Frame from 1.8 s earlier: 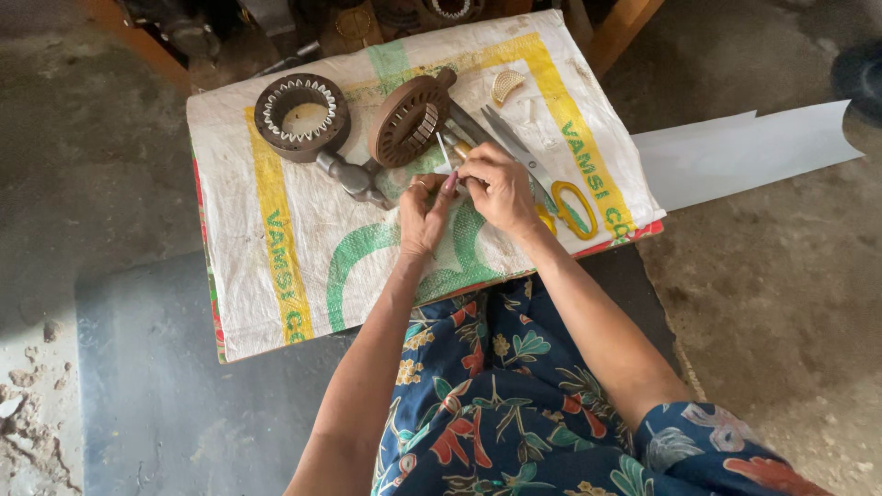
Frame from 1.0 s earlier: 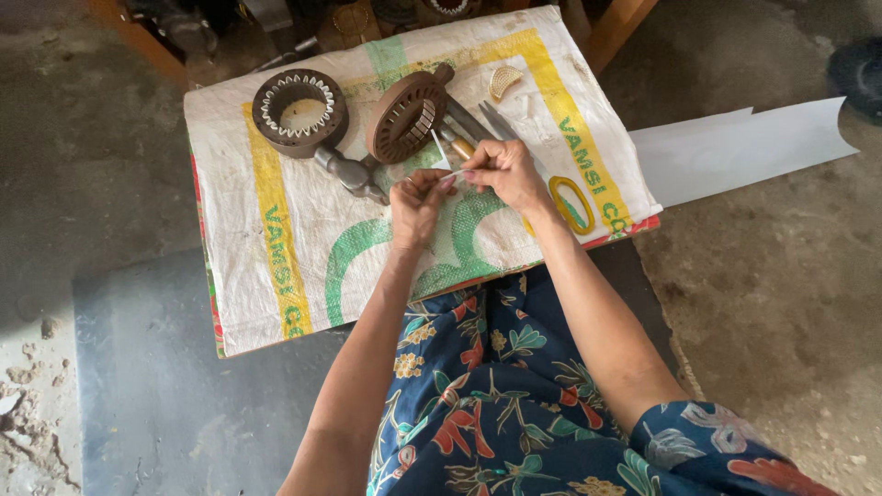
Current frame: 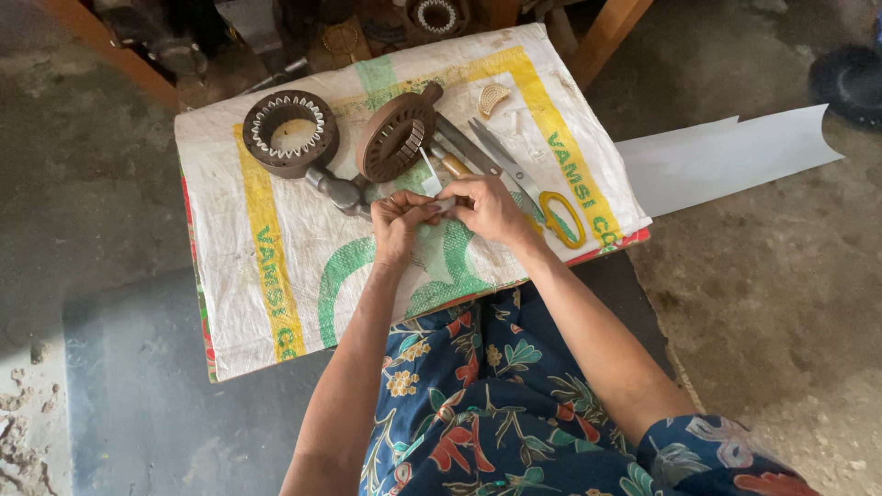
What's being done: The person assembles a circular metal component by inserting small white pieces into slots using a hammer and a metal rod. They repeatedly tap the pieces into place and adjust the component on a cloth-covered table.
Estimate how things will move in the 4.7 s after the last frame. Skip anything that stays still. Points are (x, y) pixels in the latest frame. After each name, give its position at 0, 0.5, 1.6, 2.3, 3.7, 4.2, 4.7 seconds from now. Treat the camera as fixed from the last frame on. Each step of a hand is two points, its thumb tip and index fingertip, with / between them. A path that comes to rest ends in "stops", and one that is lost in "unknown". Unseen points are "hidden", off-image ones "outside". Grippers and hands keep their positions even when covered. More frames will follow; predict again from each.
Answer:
small white insulation paper piece: (442, 205) (447, 200) (497, 149) stops
small white insulation paper piece: (514, 123) (514, 123) (514, 120) (410, 163) (418, 152) (417, 157) (413, 159)
left hand: (432, 208)/(431, 205) (434, 202)/(433, 199) (433, 191)/(434, 199) (421, 198)/(423, 191) (382, 151)/(372, 147) (368, 148)/(340, 120) (369, 149)/(346, 128)
right hand: (451, 210)/(443, 198) (452, 203)/(445, 196) (507, 132)/(518, 117) (410, 166)/(417, 167) (433, 174)/(428, 158) (428, 168)/(427, 158) (420, 168)/(422, 164)

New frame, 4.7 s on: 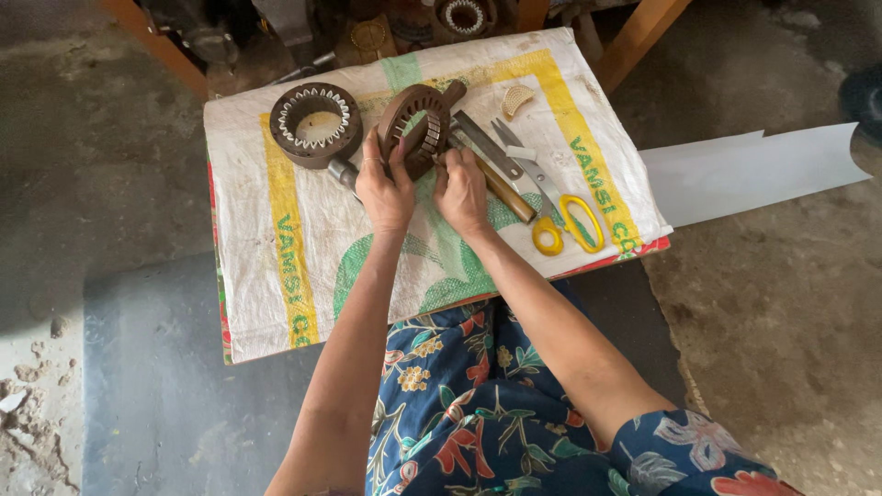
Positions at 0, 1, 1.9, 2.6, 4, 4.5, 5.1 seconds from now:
small white insulation paper piece: (521, 153) (521, 153) (521, 153) (521, 153) (509, 129) stops
small white insulation paper piece: (437, 158) (442, 162) (459, 157) (548, 161) (505, 139) stops
right hand: (442, 168)/(444, 165) (445, 173)/(451, 152) (471, 160)/(469, 159) (549, 148)/(557, 141) (519, 135)/(526, 123) (508, 165)/(513, 156) (482, 195)/(494, 184)

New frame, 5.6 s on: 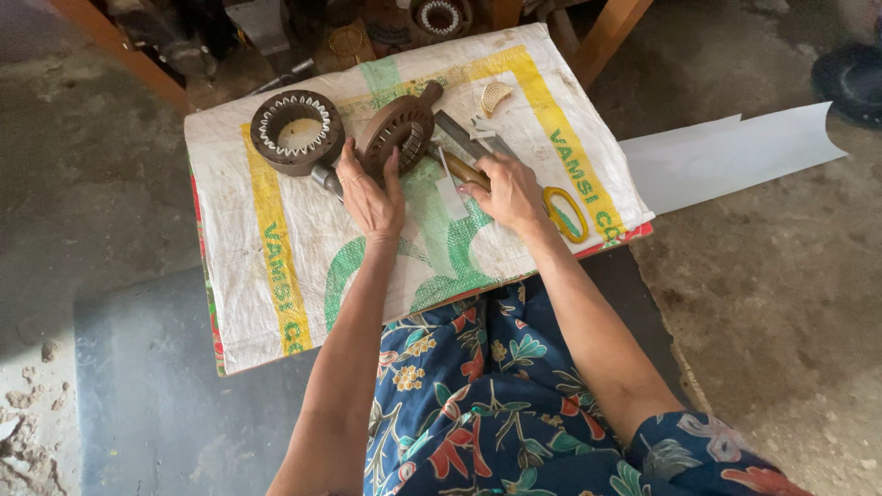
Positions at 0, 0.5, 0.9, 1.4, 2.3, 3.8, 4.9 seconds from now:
small white insulation paper piece: (452, 198) (452, 198) (452, 198) (452, 198) (447, 195) (447, 169) (446, 174)
left hand: (391, 155)/(347, 138) (403, 169)/(368, 151) (420, 179)/(394, 156) (438, 193)/(432, 176) (440, 193)/(433, 192) (440, 178)/(442, 181) (439, 182)/(439, 173)
right hand: (465, 189)/(479, 179) (541, 150)/(546, 140) (509, 181)/(510, 154) (508, 192)/(504, 171) (508, 192)/(494, 166) (452, 167)/(453, 166) (455, 176)/(451, 171)

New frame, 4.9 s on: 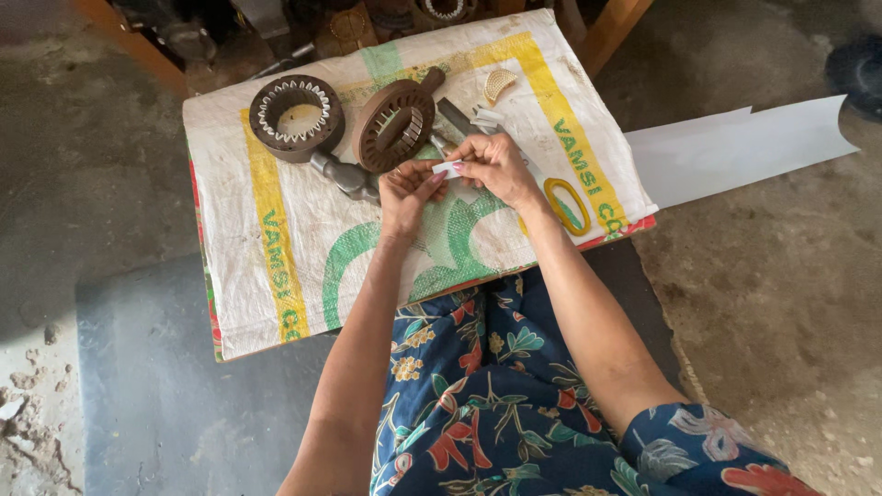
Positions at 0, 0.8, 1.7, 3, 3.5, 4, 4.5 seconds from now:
small white insulation paper piece: (446, 168) (442, 170) (447, 174) (444, 173) (419, 153) (414, 159) (413, 160)
left hand: (439, 176)/(440, 166) (445, 176)/(443, 165) (439, 174)/(439, 173) (438, 172)/(437, 172) (350, 109)/(351, 110) (346, 119)/(369, 148) (346, 117)/(370, 151)
right hand: (456, 169)/(451, 165) (453, 168)/(457, 168) (445, 190)/(443, 173) (446, 180)/(444, 175) (430, 159)/(427, 158) stops

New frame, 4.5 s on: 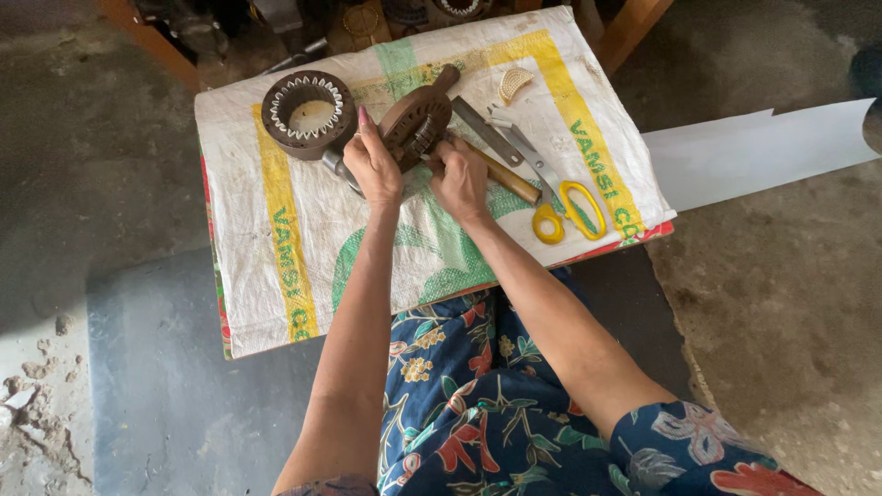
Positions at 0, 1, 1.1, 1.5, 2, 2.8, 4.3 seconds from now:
small white insulation paper piece: (426, 158) (427, 162) (427, 161) (428, 161) (505, 122) (514, 130) (514, 130)
left hand: (360, 115)/(383, 149) (362, 115)/(384, 149) (360, 115)/(382, 149) (358, 114)/(382, 143) (348, 120)/(368, 126) (370, 117)/(374, 129) (398, 160)/(381, 133)
right hand: (440, 163)/(434, 159) (424, 167)/(431, 154) (423, 168)/(432, 156) (439, 167)/(435, 163) (508, 126)/(517, 113) (468, 179)/(466, 164) (477, 163)/(488, 158)

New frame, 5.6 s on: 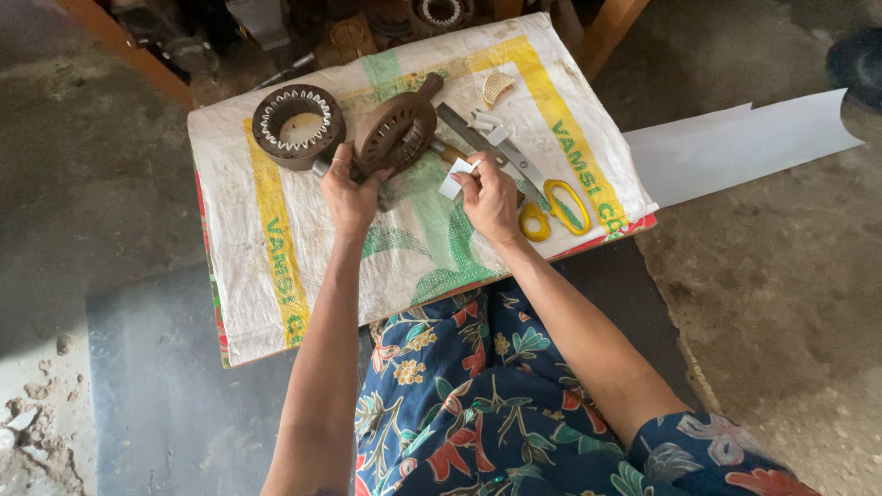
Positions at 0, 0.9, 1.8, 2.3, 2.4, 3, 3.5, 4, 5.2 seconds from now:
left hand: (389, 171)/(366, 147) (385, 173)/(356, 154) (385, 172)/(360, 164) (390, 176)/(356, 158) (396, 179)/(356, 160) (400, 172)/(348, 160) (442, 191)/(445, 185) (438, 189)/(439, 182) (433, 186)/(433, 179)
right hand: (456, 173)/(469, 165) (455, 174)/(467, 167) (456, 173)/(466, 168) (456, 174)/(465, 169) (456, 174)/(466, 170) (458, 172)/(466, 169) (460, 173)/(463, 167) (450, 182)/(457, 148) (439, 201)/(448, 160)

